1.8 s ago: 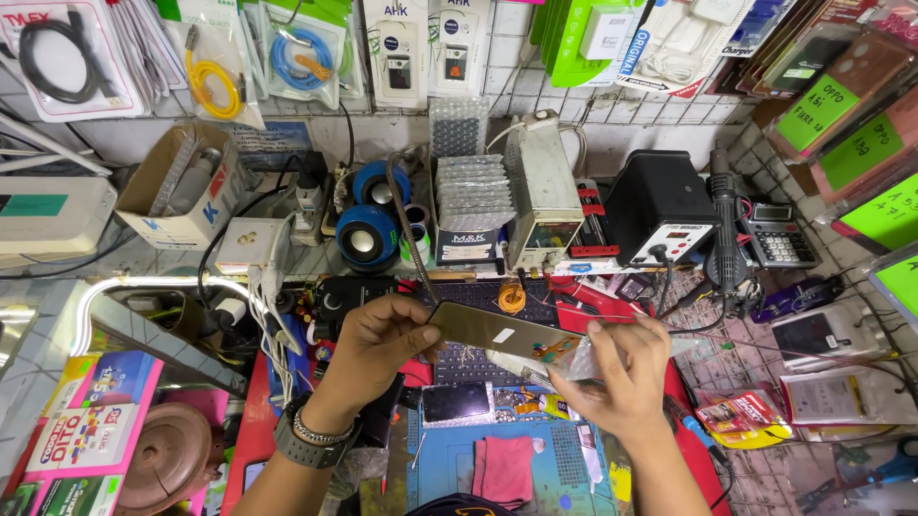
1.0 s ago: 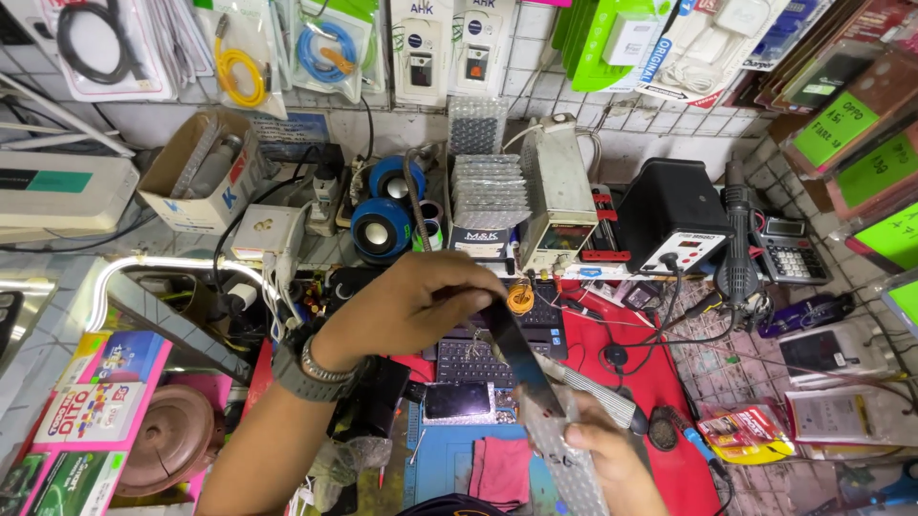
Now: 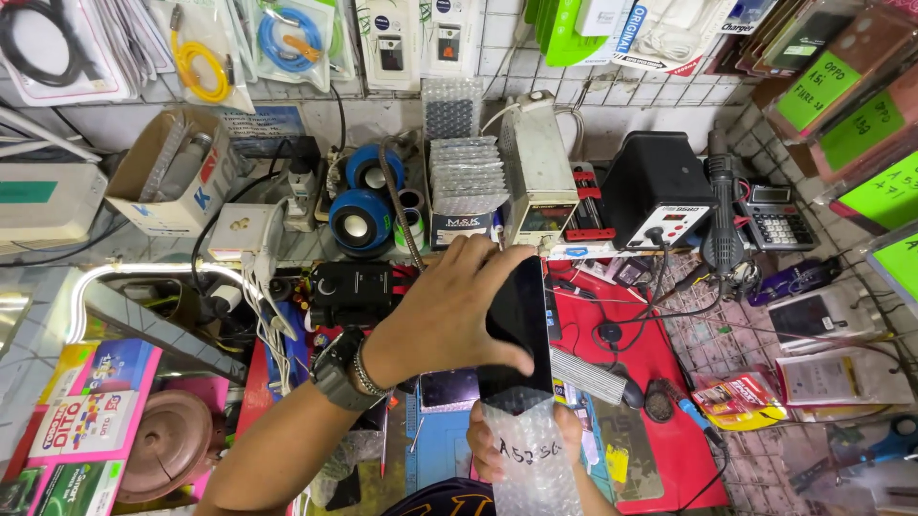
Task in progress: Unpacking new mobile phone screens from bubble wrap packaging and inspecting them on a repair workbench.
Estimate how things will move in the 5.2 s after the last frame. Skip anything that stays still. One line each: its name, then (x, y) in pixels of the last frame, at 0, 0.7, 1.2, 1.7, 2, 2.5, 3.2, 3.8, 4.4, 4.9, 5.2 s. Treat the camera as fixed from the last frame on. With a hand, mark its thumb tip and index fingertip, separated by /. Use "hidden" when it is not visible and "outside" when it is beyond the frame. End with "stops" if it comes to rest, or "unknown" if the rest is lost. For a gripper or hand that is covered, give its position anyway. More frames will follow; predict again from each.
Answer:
phone screen with gold back: (516, 337) (519, 340) (513, 317) (521, 333) (531, 342) (525, 340) (510, 360) (486, 358) (496, 355) stops
bubble wrap sleeve marked A52 5G: (532, 466) (538, 473) (536, 459) (542, 458) (547, 452) (547, 439) (534, 437) (536, 367) (525, 357) (517, 358) (511, 357)
left hand: (528, 387)/(532, 246) (508, 288)/(518, 265) (485, 267)/(497, 237) (502, 283)/(515, 263) (512, 296)/(521, 278) (498, 286)/(506, 263) (475, 306)/(490, 282) (443, 338)/(456, 342) (444, 341)/(457, 336) (452, 336)/(452, 336) (455, 330)/(467, 341)
right hand: (564, 410)/(477, 417) (571, 418)/(481, 422) (585, 408)/(479, 409) (585, 405)/(475, 408) (590, 392)/(480, 393) (580, 359)/(475, 370) (533, 392)/(484, 345) (481, 405)/(497, 306) (516, 402)/(518, 310) (505, 401)/(501, 314) (503, 406)/(495, 316)

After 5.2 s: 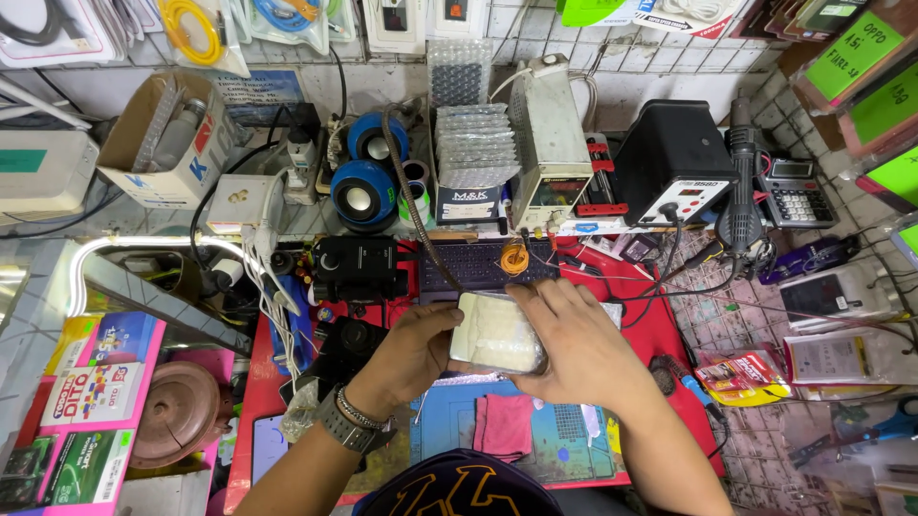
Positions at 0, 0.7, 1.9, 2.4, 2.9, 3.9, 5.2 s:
phone screen with gold back: (511, 334) (502, 326) (543, 366) (544, 374) (547, 377) (532, 317) (489, 20)
bubble wrap sleeve marked A52 5G: (528, 334) (510, 321) (556, 368) (556, 371) (556, 373) (535, 316) (489, 12)
left hand: (471, 306)/(483, 318) (435, 312)/(458, 306) (444, 409)/(470, 391) (436, 405)/(462, 405) (478, 431)/(480, 410) (475, 326)/(485, 302) outside
right hand: (518, 382)/(511, 292) (593, 312)/(600, 282) (625, 414)/(626, 285) (629, 387)/(609, 266) (612, 357)/(591, 256) (613, 274)/(533, 259) (523, 41)/outside

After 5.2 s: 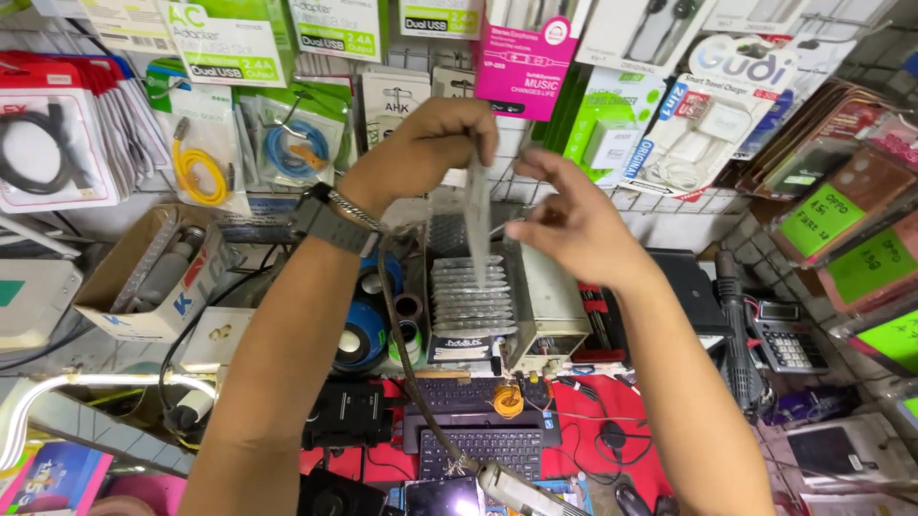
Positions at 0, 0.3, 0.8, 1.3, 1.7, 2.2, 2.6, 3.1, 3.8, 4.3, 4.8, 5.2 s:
phone screen with gold back: (478, 222) (459, 178) (449, 231) (449, 238) (454, 237) hidden hidden hidden hidden (455, 280) stops
bubble wrap sleeve marked A52 5G: (478, 215) (463, 172) (452, 223) (449, 230) (453, 228) (451, 233) (456, 234) (461, 236) (458, 253) (456, 272) stops
phone screen with silver back and black flex cable: hidden hidden hidden hidden hidden hidden (456, 253) (407, 211) (438, 312) (482, 492) outside (497, 500)
bubble wrap sleeve with blue-edged sticker: hidden hidden hidden hidden hidden hidden (456, 246) (406, 205) (436, 303) (483, 482) outside (494, 494)
left hand: (474, 146)/(486, 165) (439, 111)/(474, 73) (435, 200)/(427, 209) (437, 214)/(432, 206) (444, 250)/(439, 231) (437, 251)/(446, 236) (432, 227)/(440, 230) (348, 161)/(362, 162) (363, 225)/(385, 235) (442, 402)/(456, 381) (455, 432)/(456, 449) (442, 448)/(466, 442)
right hand: (511, 230)/(524, 154) (476, 178)/(480, 157) (475, 215)/(477, 206) (480, 209)/(472, 207) (494, 223)/(493, 207) (483, 248)/(478, 211) (469, 203)/(477, 214) (486, 223)/(476, 204) (474, 356)/(460, 351) outside/(501, 505) outside outside

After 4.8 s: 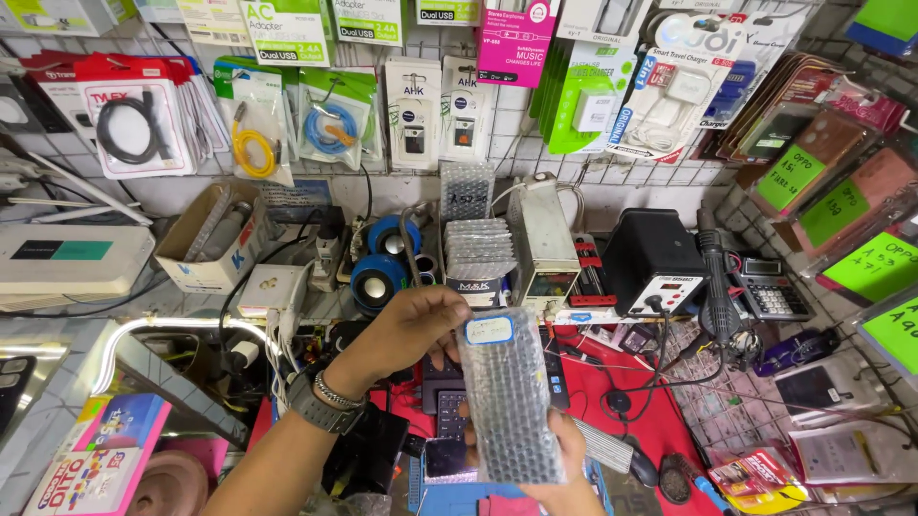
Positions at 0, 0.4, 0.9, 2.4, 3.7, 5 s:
phone screen with silver back and black flex cable: (511, 401) (502, 369) (488, 377) (478, 348) (470, 349) (485, 374)
bubble wrap sleeve with blue-edged sticker: (509, 394) (499, 365) (488, 377) (526, 389) (540, 397) (554, 434)
left hand: (467, 311)/(468, 328) (457, 322)/(476, 325) (455, 351)/(460, 368) (428, 312)/(433, 330) (414, 310)/(416, 326) (438, 339)/(445, 304)
right hand: (553, 413)/(480, 391) (507, 424)/(534, 402) (494, 431)/(522, 375) (496, 415)/(539, 346) (503, 419)/(538, 354) (517, 449)/(559, 390)

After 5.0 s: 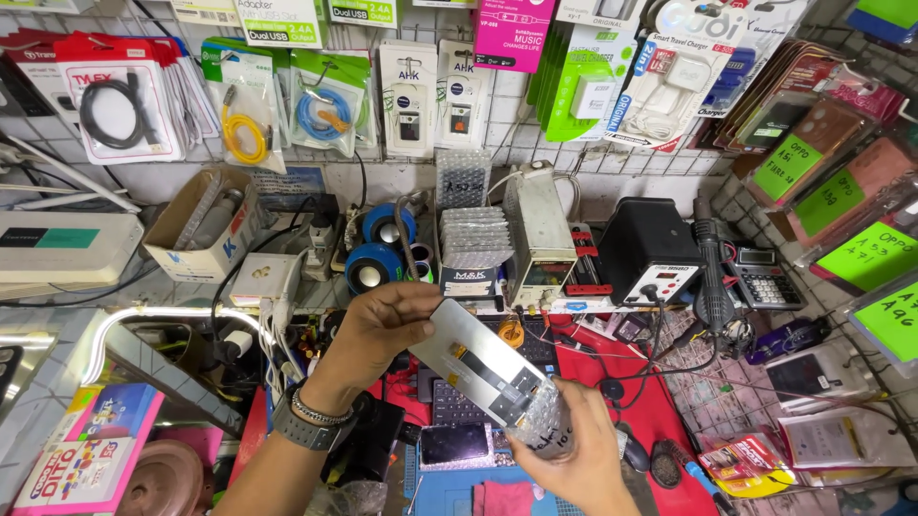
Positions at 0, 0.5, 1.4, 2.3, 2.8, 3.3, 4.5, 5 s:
phone screen with silver back and black flex cable: (479, 364) (486, 360) (492, 375) (476, 393) (488, 388) (513, 362) (469, 360) (469, 360)
bubble wrap sleeve with blue-edged sticker: (548, 423) (556, 425) (518, 483) (506, 492) (514, 490) (528, 473) (553, 429) (552, 396)
left hand: (431, 329)/(438, 293) (426, 326)/(450, 284) (453, 311)/(472, 304) (474, 329)/(442, 344) (471, 328)/(461, 335) (507, 402)/(502, 364) (420, 295)/(448, 285) (420, 317)/(444, 314)
right hand: (510, 438)/(553, 380) (515, 440)/(549, 379) (544, 447)/(468, 463) (524, 468)/(465, 461) (536, 462)/(472, 453) (559, 446)/(480, 438) (509, 441)/(527, 381) (521, 430)/(546, 353)

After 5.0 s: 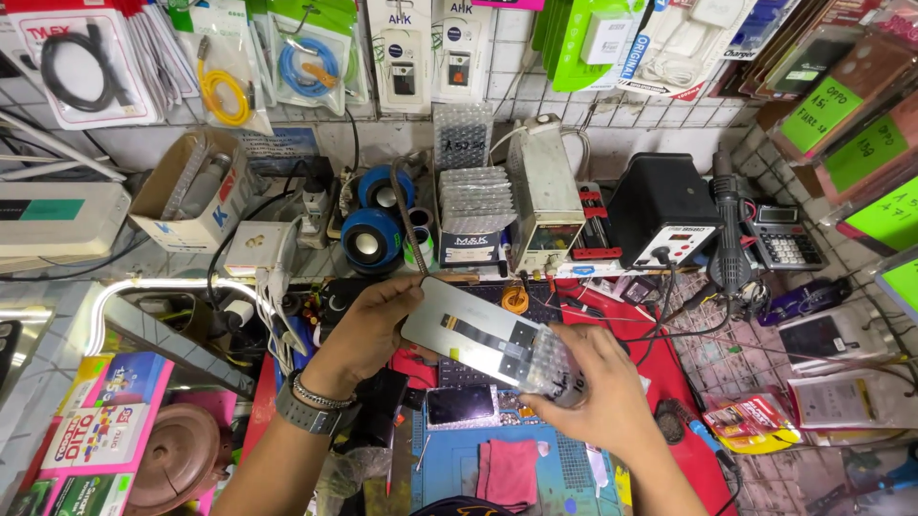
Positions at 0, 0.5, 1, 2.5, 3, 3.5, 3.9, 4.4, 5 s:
phone screen with silver back and black flex cable: (473, 334) (479, 338) (466, 344) (500, 291) (483, 91) (489, 75) (466, 130) (471, 150) (463, 150)
bubble wrap sleeve with blue-edged sticker: (559, 370) (530, 344) (501, 341) (497, 285) (482, 86) (492, 70) (467, 125) (470, 145) (463, 145)
left hand: (421, 290)/(446, 286) (432, 310)/(444, 311) (417, 311)/(465, 315) (463, 271)/(457, 242) (460, 42)/(455, 20) (476, 58)/outside (453, 114)/(444, 101) (446, 138)/(447, 132) (444, 143)/(438, 138)
right hand: (527, 404)/(554, 326) (500, 382)/(506, 301) (473, 391)/(468, 302) (507, 286)/(506, 271) (521, 140)/(537, 108) (492, 83)/(490, 74) (493, 115)/(499, 110) (495, 139)/(498, 133) (497, 135)/(496, 127)

